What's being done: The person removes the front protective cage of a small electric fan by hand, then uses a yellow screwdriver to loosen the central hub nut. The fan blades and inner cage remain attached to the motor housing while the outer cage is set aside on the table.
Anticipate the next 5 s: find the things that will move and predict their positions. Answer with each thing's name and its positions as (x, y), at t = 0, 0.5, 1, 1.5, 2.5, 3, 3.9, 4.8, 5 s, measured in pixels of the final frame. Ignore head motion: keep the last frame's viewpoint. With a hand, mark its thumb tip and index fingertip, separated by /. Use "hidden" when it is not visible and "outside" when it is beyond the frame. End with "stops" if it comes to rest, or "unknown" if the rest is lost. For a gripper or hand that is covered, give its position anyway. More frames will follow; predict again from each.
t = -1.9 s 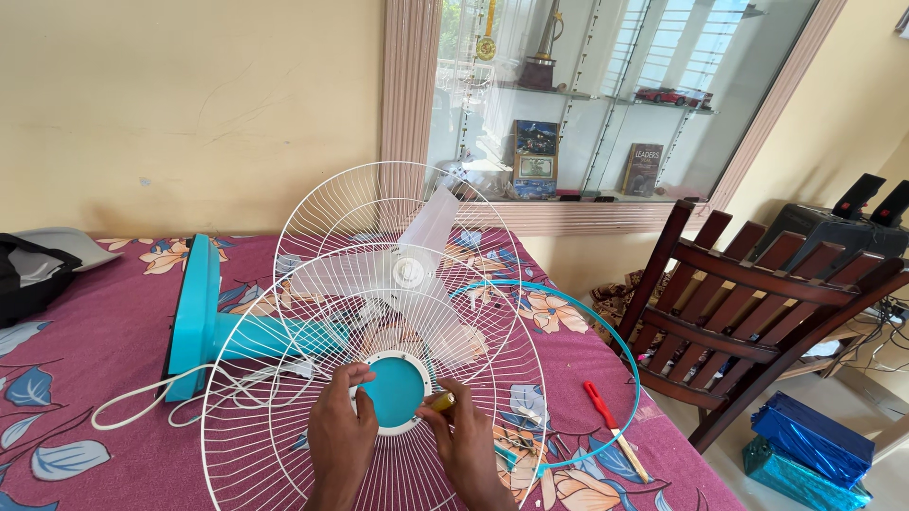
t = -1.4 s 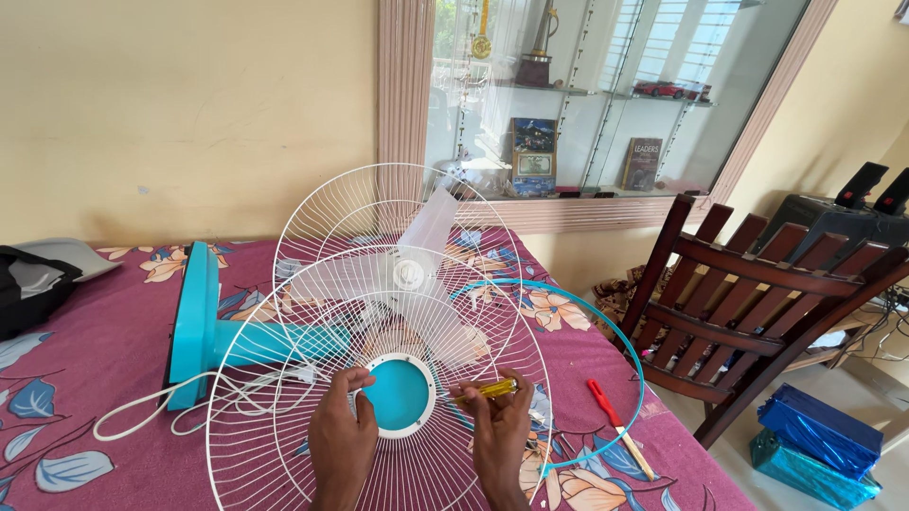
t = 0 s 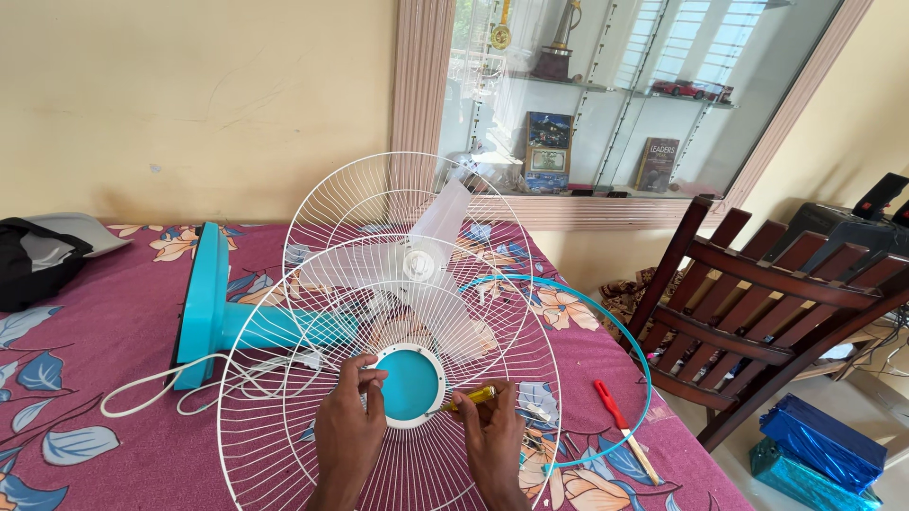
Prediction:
right hand: (460, 394)/(476, 388) (458, 401)/(469, 364) (466, 391)/(484, 387) (457, 394)/(474, 384) (449, 397)/(470, 382) (451, 396)/(472, 382) (448, 401)/(467, 369) (460, 393)/(482, 385) (456, 395)/(478, 386)

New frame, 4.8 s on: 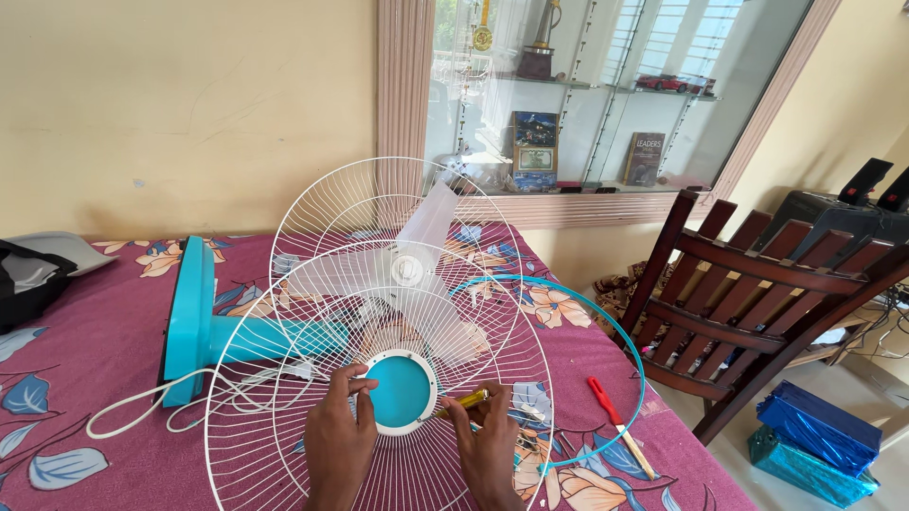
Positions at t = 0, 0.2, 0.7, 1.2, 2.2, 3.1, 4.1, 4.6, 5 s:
right hand: (451, 399)/(473, 390) (447, 401)/(469, 391) (448, 402)/(465, 386) (446, 406)/(464, 361) (442, 404)/(455, 395) (443, 405)/(456, 380) (451, 408)/(475, 359) (450, 403)/(471, 390) (448, 401)/(470, 388)

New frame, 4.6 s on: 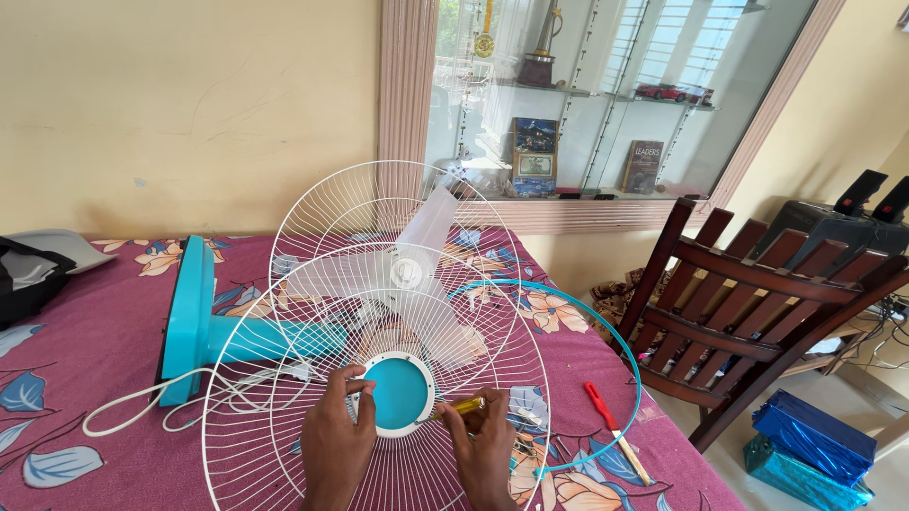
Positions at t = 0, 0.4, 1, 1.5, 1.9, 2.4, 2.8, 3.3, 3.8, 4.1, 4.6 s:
right hand: (448, 405)/(469, 392) (446, 403)/(468, 390) (446, 403)/(465, 391) (452, 412)/(464, 371) (447, 405)/(463, 388) (446, 404)/(462, 388) (452, 414)/(463, 370) (449, 404)/(466, 391) (442, 404)/(457, 393) (443, 409)/(463, 364) (453, 426)/(442, 414)

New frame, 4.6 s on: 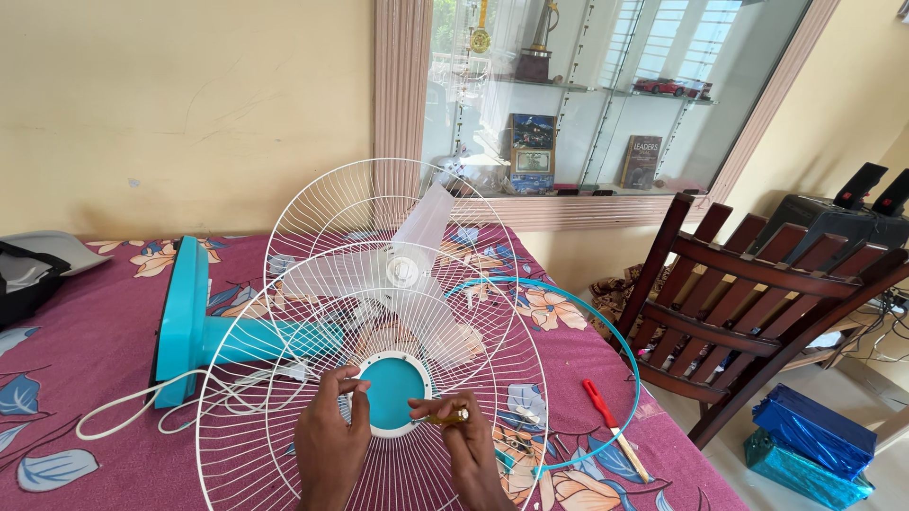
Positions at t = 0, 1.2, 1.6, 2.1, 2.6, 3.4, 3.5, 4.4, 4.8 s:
yellow screwdriver: (453, 416) (446, 383) (447, 391) (452, 404) (441, 435) (422, 490) stops
right hand: (450, 426)/(438, 414) (462, 411)/(461, 388) (448, 419)/(460, 388) (444, 424)/(456, 384) (440, 423)/(452, 391) (418, 431)/(418, 404) (415, 435)/(416, 409) (418, 426)/(421, 423) (417, 432)/(418, 422)

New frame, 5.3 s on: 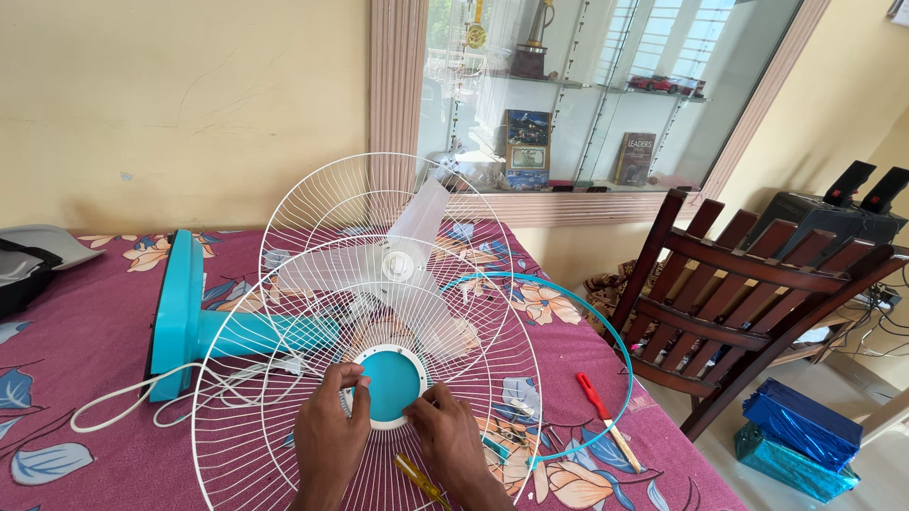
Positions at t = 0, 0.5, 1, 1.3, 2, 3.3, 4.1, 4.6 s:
small metal screw: (406, 414) (407, 415) (407, 415) (408, 415) (408, 413) (419, 409) (423, 403) (428, 401)
left hand: (365, 384)/(357, 372) (367, 384)/(360, 373) (368, 385)/(360, 375) (368, 384)/(360, 374) (367, 385)/(360, 376) (417, 412)/(408, 408) (418, 440)/(409, 390) (414, 443)/(408, 408)
right hand: (412, 419)/(409, 415) (424, 422)/(416, 414) (426, 423)/(417, 414) (406, 422)/(413, 414) (410, 406)/(416, 409) (426, 400)/(428, 405) (426, 406)/(429, 401) (431, 405)/(434, 395)

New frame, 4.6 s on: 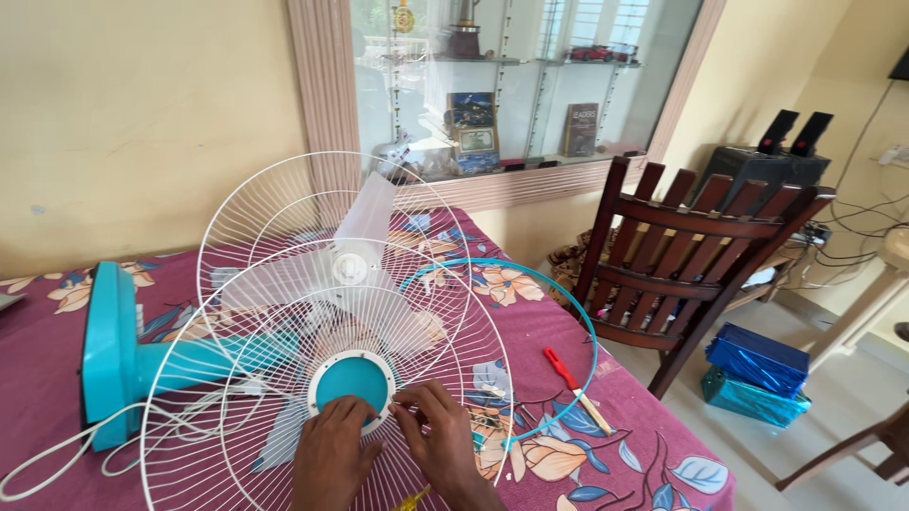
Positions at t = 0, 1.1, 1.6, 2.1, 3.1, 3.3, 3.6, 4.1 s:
yellow screwdriver: (412, 501) (412, 501) (412, 501) (412, 501) (412, 501) (406, 499) (396, 497) (380, 493)
left hand: (383, 449)/(374, 413) (441, 421)/(391, 361) (442, 423)/(392, 361) (440, 420)/(393, 362) (417, 416)/(373, 365) (396, 419)/(375, 374) (337, 390)/(328, 371) (392, 419)/(353, 373)
right hand: (394, 408)/(396, 398) (463, 444)/(467, 438) (535, 421)/(539, 414) (511, 423)/(509, 411) (445, 444)/(443, 434) outside/(383, 484) (381, 506)/(382, 503) (386, 498)/(390, 484)

